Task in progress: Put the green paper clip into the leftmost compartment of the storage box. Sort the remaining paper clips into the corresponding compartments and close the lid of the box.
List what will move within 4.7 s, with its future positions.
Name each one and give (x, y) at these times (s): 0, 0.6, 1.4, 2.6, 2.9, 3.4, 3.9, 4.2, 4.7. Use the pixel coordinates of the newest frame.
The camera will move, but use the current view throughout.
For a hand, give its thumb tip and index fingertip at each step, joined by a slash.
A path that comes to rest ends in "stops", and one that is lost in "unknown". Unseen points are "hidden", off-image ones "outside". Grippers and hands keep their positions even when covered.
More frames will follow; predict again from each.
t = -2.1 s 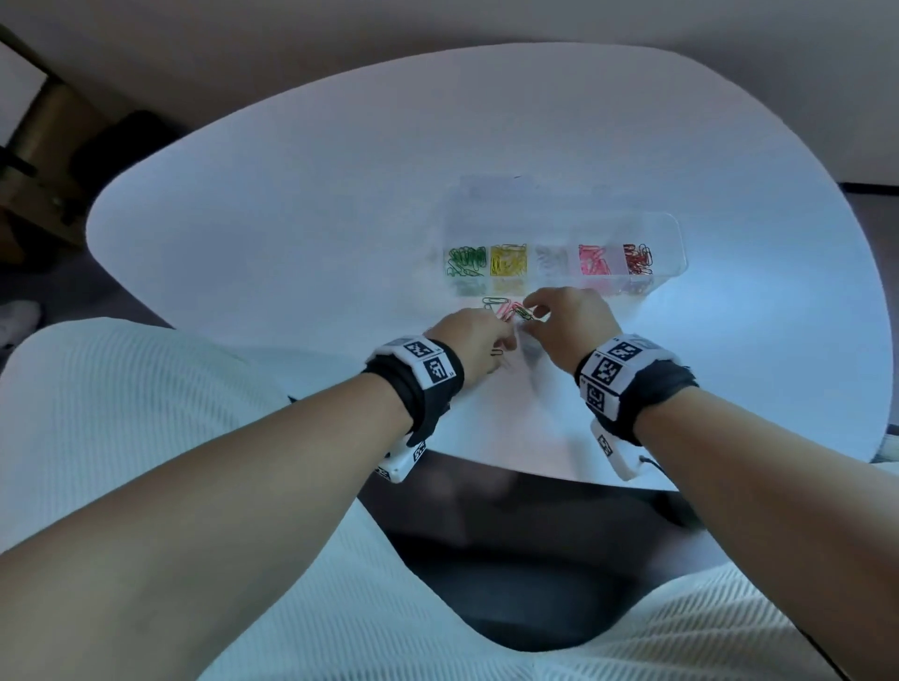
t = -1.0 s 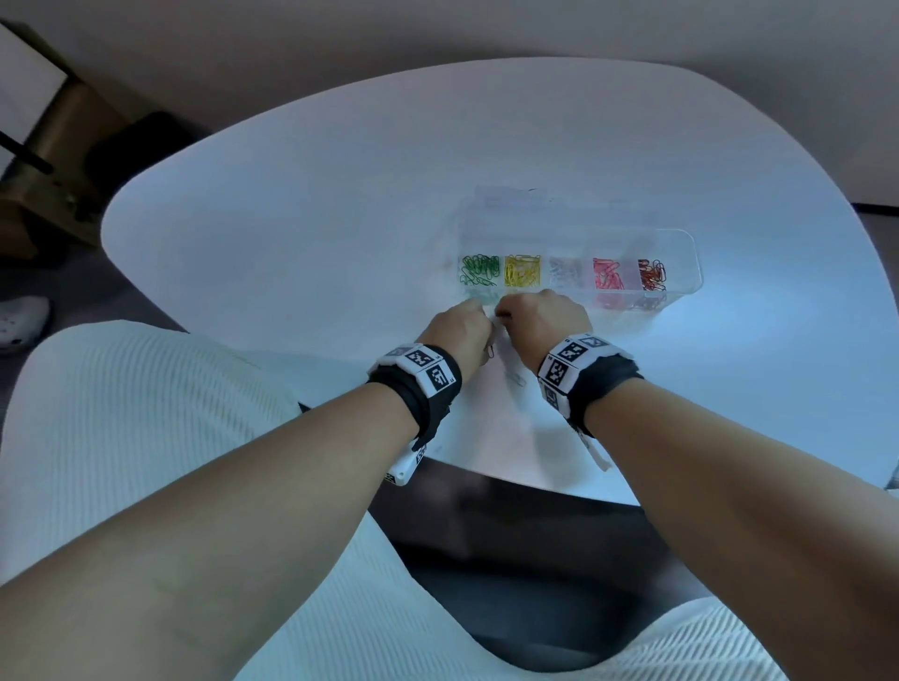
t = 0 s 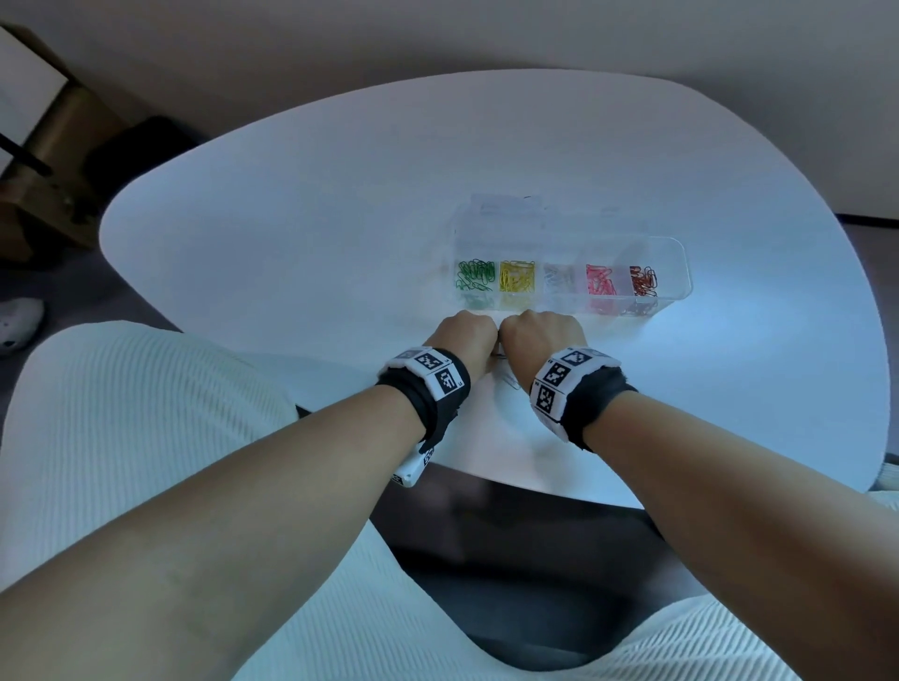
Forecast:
green paper clip: (496, 328) (498, 308) hidden hidden hidden hidden hidden hidden hidden
pink paper clip: hidden hidden hidden (519, 363) (520, 360) (549, 357) (548, 341) (571, 320) hidden
pink paper clip: (536, 320) (536, 320) (536, 320) (536, 320) (536, 320) (518, 329) (500, 337) (535, 318) hidden
left hand: (483, 349)/(477, 357) (481, 314)/(484, 314) (449, 226)/(459, 228) (512, 280)/(529, 275) (493, 331)/(508, 329) (520, 335)/(532, 332) (498, 330)/(503, 321) (523, 316)/(539, 311) (597, 266)/(608, 263)
right hand: (522, 338)/(517, 349) (541, 359)/(539, 340) (546, 256)/(551, 275) (565, 341)/(555, 339) (520, 366)/(522, 361) (550, 359)/(544, 361) (548, 350)/(545, 343) (566, 323)/(569, 318) (647, 250)/(630, 259)

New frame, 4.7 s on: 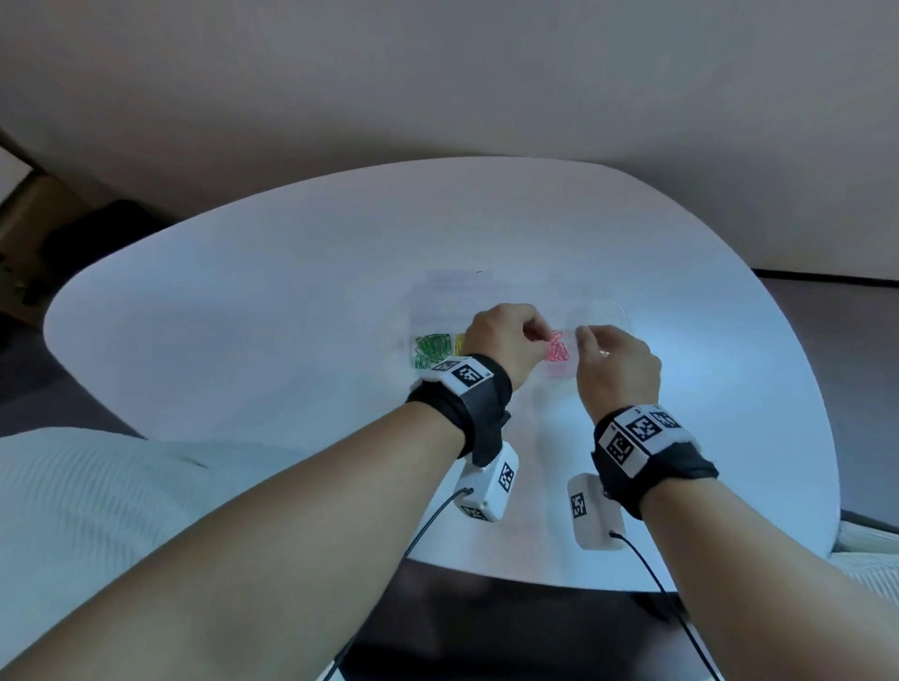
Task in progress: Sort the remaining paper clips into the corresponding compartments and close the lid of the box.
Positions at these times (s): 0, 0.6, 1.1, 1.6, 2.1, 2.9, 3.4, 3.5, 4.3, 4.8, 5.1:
white paper clip: hidden hidden hidden hidden hidden (469, 421) (466, 412) (466, 407) (447, 321) hidden hidden
left hand: (542, 342)/(552, 340) (488, 365)/(503, 364) (470, 441)/(481, 424) (461, 450)/(455, 455) (459, 453)/(460, 449) (466, 419)/(469, 417) (464, 413)/(470, 411) (464, 407)/(471, 406) (459, 334)/(464, 324) (530, 352)/(537, 341) (416, 345)/(425, 340)
right hand: (587, 325)/(574, 332) (528, 394)/(520, 402) (528, 438)/(519, 439) (526, 460)/(524, 451) (529, 451)/(537, 454) (499, 458)/(510, 470) (502, 456)/(505, 443) (502, 455)/(508, 448) (523, 340)/(519, 335) (586, 349)/(571, 339) (501, 387)/(496, 397)

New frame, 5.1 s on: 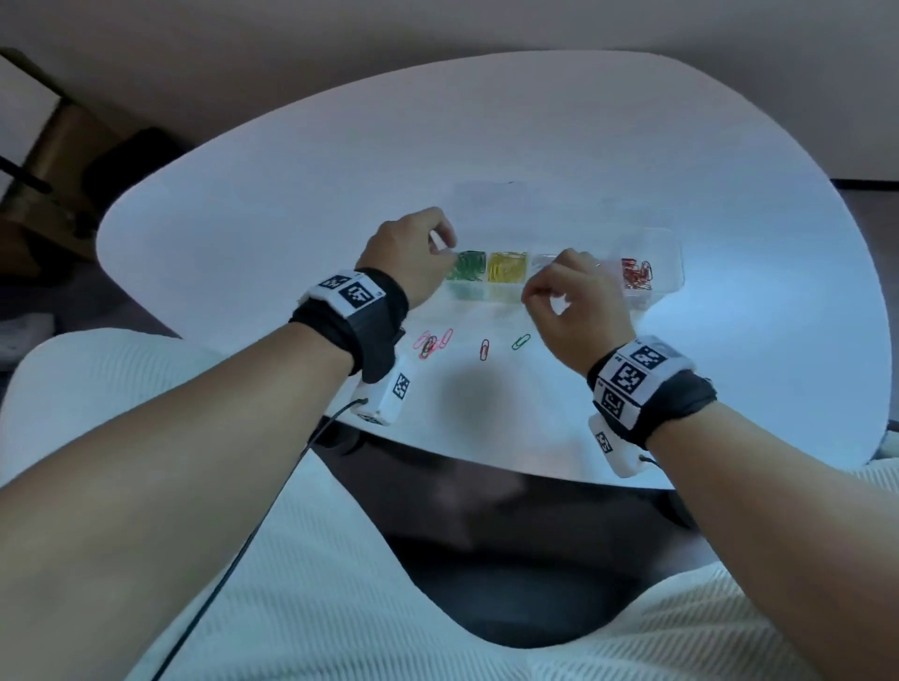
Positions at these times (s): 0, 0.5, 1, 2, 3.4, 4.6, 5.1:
red paper clip: (485, 348) (496, 360) (506, 371) (573, 317) hidden hidden hidden
red paper clip: (428, 347) hidden hidden (531, 281) hidden hidden hidden
left hand: (446, 250)/(456, 246) (437, 349)/(440, 335) (446, 347)/(459, 339) (539, 300)/(542, 288) (447, 337)/(448, 325) (454, 224)/(461, 219) (412, 307)/(405, 303)
right hand: (534, 291)/(527, 302) (507, 360)/(491, 363) (513, 373)/(505, 370) (565, 326)/(565, 316) (534, 346)/(518, 349) (487, 250)/(485, 246) (450, 341)/(464, 334)

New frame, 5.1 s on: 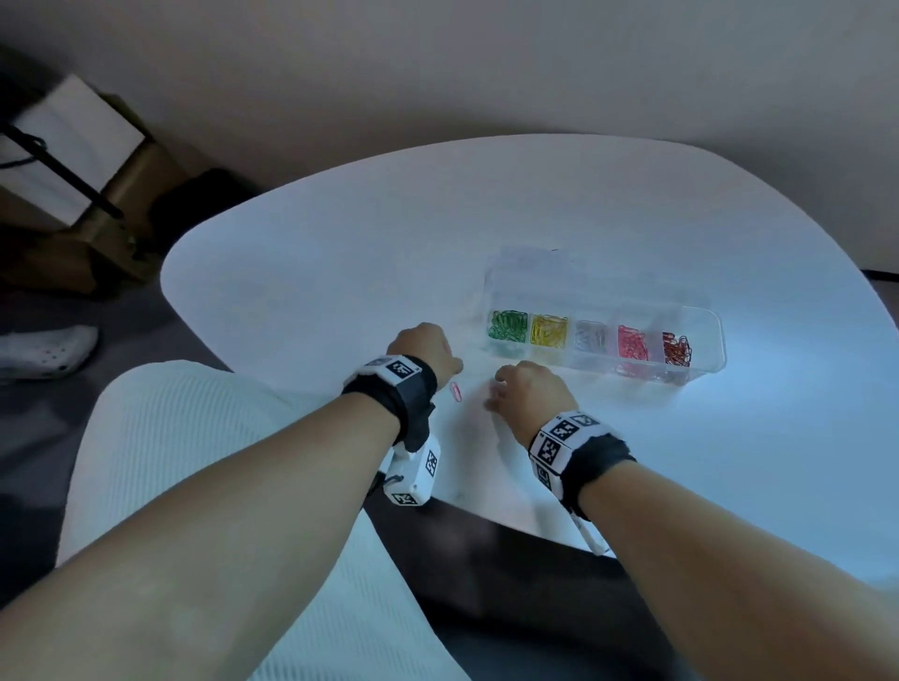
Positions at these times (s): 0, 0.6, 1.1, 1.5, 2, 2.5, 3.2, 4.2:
clear plastic box lid: (600, 288) (600, 288) (600, 288) (600, 288) (600, 288) (609, 257) (607, 325) (600, 338)
left hand: (457, 361)/(449, 357) (474, 398)/(491, 394) (596, 322)/(616, 315) (643, 315)/(667, 313) (532, 253)/(532, 248) (494, 255)/(509, 227) (514, 331)/(521, 316) (513, 368)/(525, 343)
right hand: (490, 398)/(503, 391) (550, 409)/(533, 402) (669, 329)/(657, 312) (710, 330)/(692, 310) (718, 275)/(724, 290) (736, 301)/(720, 278) (704, 361)/(708, 349) (673, 393)/(686, 375)

